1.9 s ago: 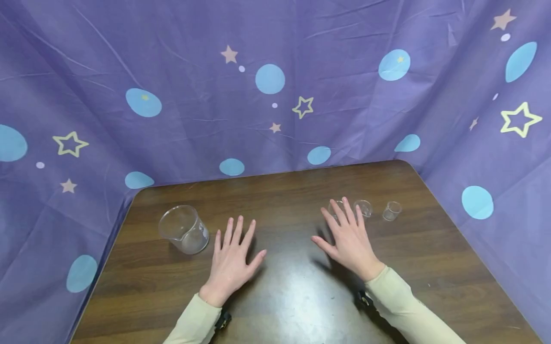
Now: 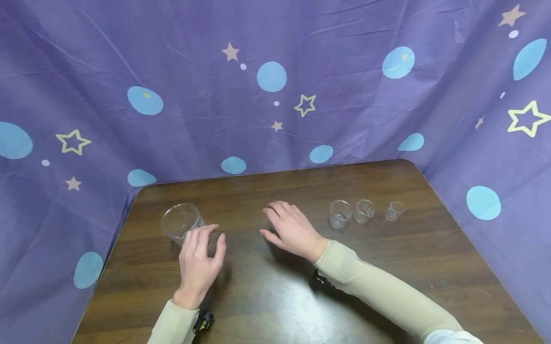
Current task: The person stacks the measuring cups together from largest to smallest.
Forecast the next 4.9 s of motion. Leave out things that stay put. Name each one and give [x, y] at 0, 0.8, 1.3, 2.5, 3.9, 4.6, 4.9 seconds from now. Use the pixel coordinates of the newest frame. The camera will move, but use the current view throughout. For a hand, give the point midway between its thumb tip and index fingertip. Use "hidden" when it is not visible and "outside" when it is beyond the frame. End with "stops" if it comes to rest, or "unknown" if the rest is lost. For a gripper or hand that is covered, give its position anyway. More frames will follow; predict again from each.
large clear measuring cup: [182, 224] [182, 224] [182, 224] [187, 229] [213, 224] [235, 222] [243, 222]
left hand: [213, 232] [171, 224] [145, 225] [156, 231] [186, 224] [210, 221] [222, 224]
right hand: [257, 220] [237, 219] [222, 220] [191, 221] [214, 217] [236, 214] [246, 215]

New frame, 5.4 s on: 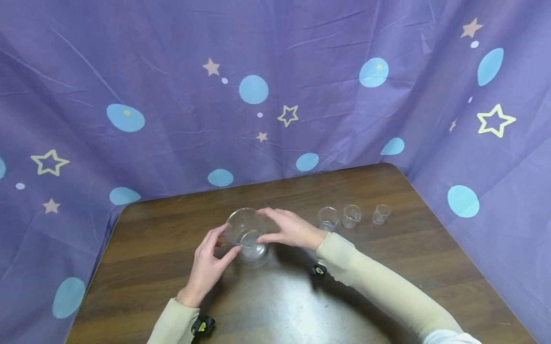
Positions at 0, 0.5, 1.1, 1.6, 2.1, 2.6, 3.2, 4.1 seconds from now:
large clear measuring cup: [247, 234] [261, 238] [268, 241] [272, 244] [274, 251] [276, 258] [278, 263] [278, 264]
left hand: [228, 236] [245, 237] [257, 236] [262, 240] [264, 248] [267, 255] [270, 261] [270, 262]
right hand: [251, 227] [265, 230] [271, 234] [275, 238] [278, 245] [281, 254] [283, 259] [282, 261]

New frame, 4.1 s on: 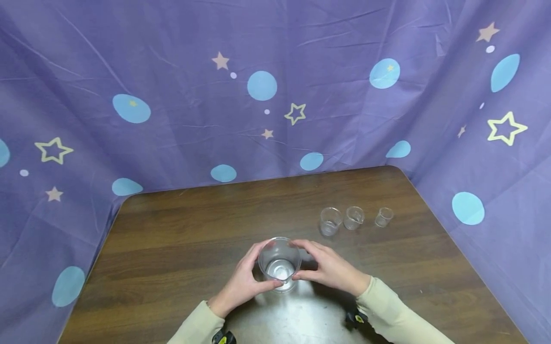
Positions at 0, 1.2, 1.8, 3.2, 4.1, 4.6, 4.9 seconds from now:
medium clear measuring cup: [331, 222] [331, 222] [330, 222] [332, 234] [319, 236] [300, 241] [288, 246]
right hand: [285, 260] [330, 216] [326, 218] [326, 232] [314, 234] [292, 240] [281, 244]

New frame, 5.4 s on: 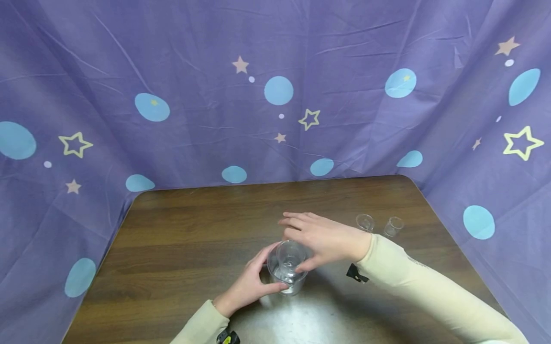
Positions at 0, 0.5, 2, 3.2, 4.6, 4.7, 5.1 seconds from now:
medium clear measuring cup: [293, 259] [291, 265] [287, 268] stops
right hand: [286, 258] [285, 264] [280, 265] [282, 265] [285, 258] [286, 258] [308, 245]

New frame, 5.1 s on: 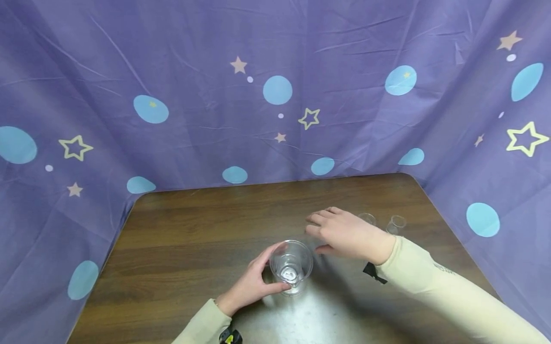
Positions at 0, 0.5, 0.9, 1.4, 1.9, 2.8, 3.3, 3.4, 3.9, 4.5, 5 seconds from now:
small clear measuring cup: [367, 219] [367, 219] [367, 219] [367, 219] [364, 224] [365, 226] [367, 225] [367, 226] [367, 229] [357, 234] [349, 236]
right hand: [308, 245] [335, 234] [360, 223] [366, 223] [361, 218] [362, 227] [366, 225] [366, 225] [365, 227] [357, 233] [349, 233]

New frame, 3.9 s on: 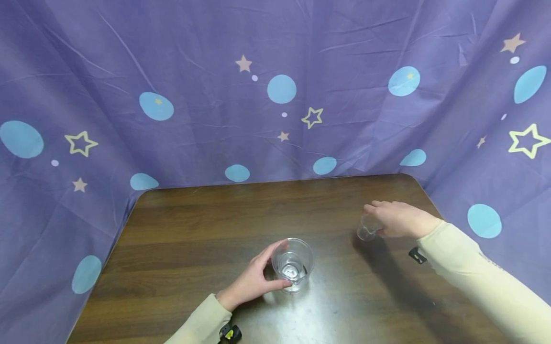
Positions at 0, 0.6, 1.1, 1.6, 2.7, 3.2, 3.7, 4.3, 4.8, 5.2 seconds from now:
small clear measuring cup: [369, 227] [360, 232] [352, 233] [338, 237] [299, 248] [293, 256] [293, 264] stops
right hand: [367, 226] [359, 232] [351, 231] [336, 237] [296, 245] [290, 253] [286, 258] stops

